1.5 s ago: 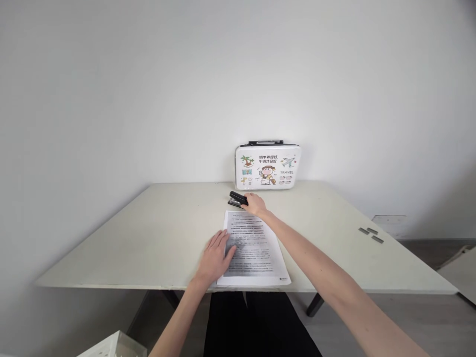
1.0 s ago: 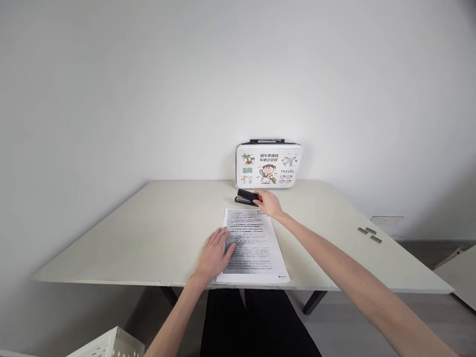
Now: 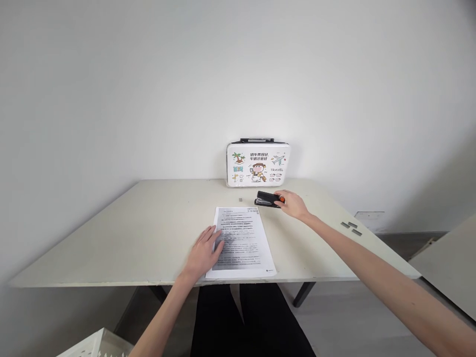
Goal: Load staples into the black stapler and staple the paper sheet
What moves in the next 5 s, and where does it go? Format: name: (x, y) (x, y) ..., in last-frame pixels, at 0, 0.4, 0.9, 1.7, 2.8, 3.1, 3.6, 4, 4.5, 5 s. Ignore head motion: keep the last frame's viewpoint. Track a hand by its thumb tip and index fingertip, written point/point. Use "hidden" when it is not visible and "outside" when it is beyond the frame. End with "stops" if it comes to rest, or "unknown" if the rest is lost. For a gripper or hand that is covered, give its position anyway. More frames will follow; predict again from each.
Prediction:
black stapler with orange button: (269, 199) (292, 220) (301, 234) (305, 233) (307, 231) stops
printed paper sheet: (240, 241) (238, 241) (222, 240) (212, 236) (207, 233) stops
small strip of staples: (240, 199) (240, 199) (240, 199) (240, 199) (240, 199) (245, 200) (252, 202) (253, 203) hidden hidden
left hand: (222, 242)/(222, 232) (221, 241)/(221, 231) (204, 241)/(206, 230) (207, 236)/(208, 230) (272, 234)/(269, 229) (250, 200)/(248, 194) (254, 204)/(251, 200) (258, 204)/(255, 202) (275, 209)/(278, 211) (284, 225)/(284, 225)
right hand: (277, 202)/(273, 197) (302, 222)/(297, 217) (311, 235)/(305, 229) (319, 226)/(309, 228) (316, 225)/(308, 226) (317, 224)/(308, 226) (318, 223)/(309, 224) (318, 222)/(309, 226) stops

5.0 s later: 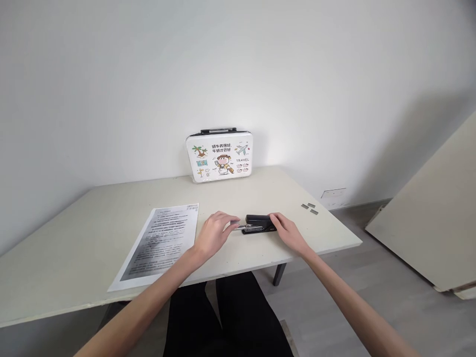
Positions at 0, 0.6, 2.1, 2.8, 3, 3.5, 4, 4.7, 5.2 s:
black stapler with orange button: (259, 224) (260, 224) (260, 233) stops
printed paper sheet: (160, 244) (160, 244) (160, 244) (160, 244) (160, 244) (165, 248) (186, 286) (210, 299) (217, 301)
left hand: (237, 223)/(240, 222) (241, 227)/(243, 226) (243, 247)/(244, 243) (251, 241)/(247, 242) (243, 240)/(240, 236) (176, 210)/(174, 209) (204, 229)/(200, 220) (224, 241)/(223, 228) (243, 267)/(250, 252)
right hand: (272, 216)/(268, 221) (273, 216)/(268, 222) (264, 236)/(261, 225) (265, 233)/(260, 226) (263, 233)/(262, 228) (262, 234)/(262, 230) (263, 235)/(263, 230) (263, 235)/(264, 231) (260, 224)/(257, 226)

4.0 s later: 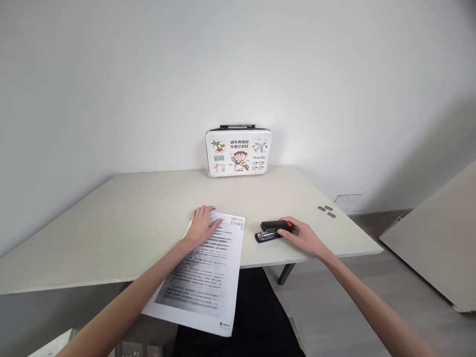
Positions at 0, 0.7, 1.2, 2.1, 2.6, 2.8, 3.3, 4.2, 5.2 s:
printed paper sheet: (203, 270) (227, 283) (235, 287) (233, 278) stops
left hand: (219, 219)/(216, 211) (240, 232)/(239, 219) (259, 258)/(266, 245) (261, 261)/(268, 242) unknown
right hand: (280, 229)/(278, 225) (279, 230)/(279, 226) (278, 219)/(273, 220) (259, 205)/(257, 215) stops

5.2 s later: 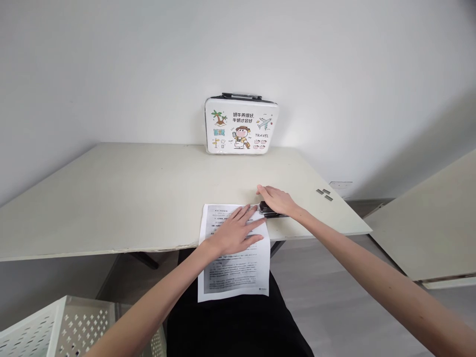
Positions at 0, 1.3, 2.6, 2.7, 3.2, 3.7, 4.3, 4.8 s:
black stapler with orange button: (273, 209) (271, 209) (291, 196) (295, 194) (299, 192) (302, 188) (301, 190) (295, 194)
printed paper sheet: (234, 252) (234, 252) (225, 244) (231, 235) (240, 230) (267, 197) (290, 188) (290, 190)
left hand: (262, 239)/(267, 221) (262, 238)/(266, 221) (250, 216)/(256, 208) (255, 209)/(259, 203) (215, 237)/(224, 215) (254, 203)/(253, 189) (269, 201)/(266, 194) (260, 210)/(258, 195)
right hand: (259, 186)/(257, 197) (259, 193)/(255, 195) (296, 201)/(294, 201) (300, 199)/(297, 200) (307, 196)/(301, 198) (309, 194)/(302, 193) (305, 196)/(301, 195) (301, 199)/(298, 197)

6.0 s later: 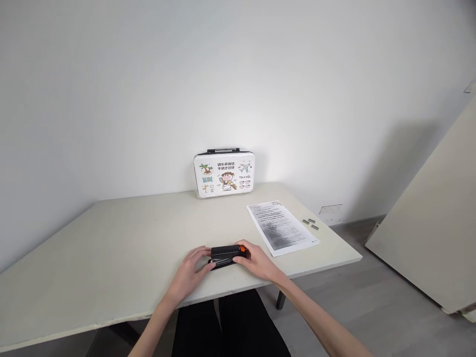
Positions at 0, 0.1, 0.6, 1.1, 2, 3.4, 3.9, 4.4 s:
black stapler with orange button: (228, 255) (227, 256) (227, 256) (227, 256) (226, 256) (226, 259) (234, 250) (216, 225)
left hand: (213, 262)/(213, 258) (213, 263)/(213, 258) (214, 263)/(212, 264) (213, 262)/(212, 264) (213, 262)/(213, 265) (197, 255)/(201, 248) (207, 255)/(207, 241) (186, 253)/(188, 247)
right hand: (235, 258)/(233, 250) (234, 258)/(234, 251) (234, 259)/(233, 251) (233, 259)/(233, 251) (237, 252)/(233, 251) (245, 263)/(229, 266) (242, 255)/(243, 247) (218, 230)/(222, 226)

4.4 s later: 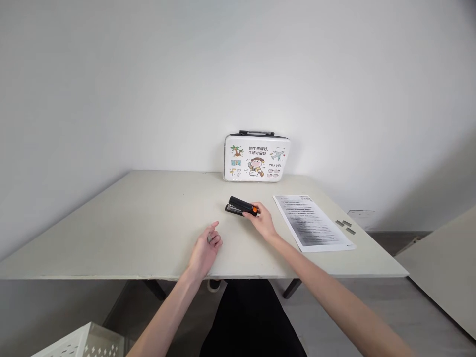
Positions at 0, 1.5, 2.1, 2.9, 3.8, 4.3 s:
black stapler with orange button: (242, 207) (218, 189) stops
printed paper sheet: (310, 221) (310, 221) (310, 221) (310, 221) (308, 217) (248, 236)
small strip of staples: (209, 239) hidden (364, 229) stops
left hand: (214, 229)/(215, 224) (249, 224)/(246, 228) (243, 229)/(240, 233) (239, 230)/(238, 235) (239, 230)/(238, 235) (237, 237)/(237, 231)
right hand: (244, 213)/(247, 209) (344, 224)/(341, 218) (344, 232)/(339, 228) (306, 232)/(299, 235) (316, 237)/(316, 226) (260, 257)/(257, 241)

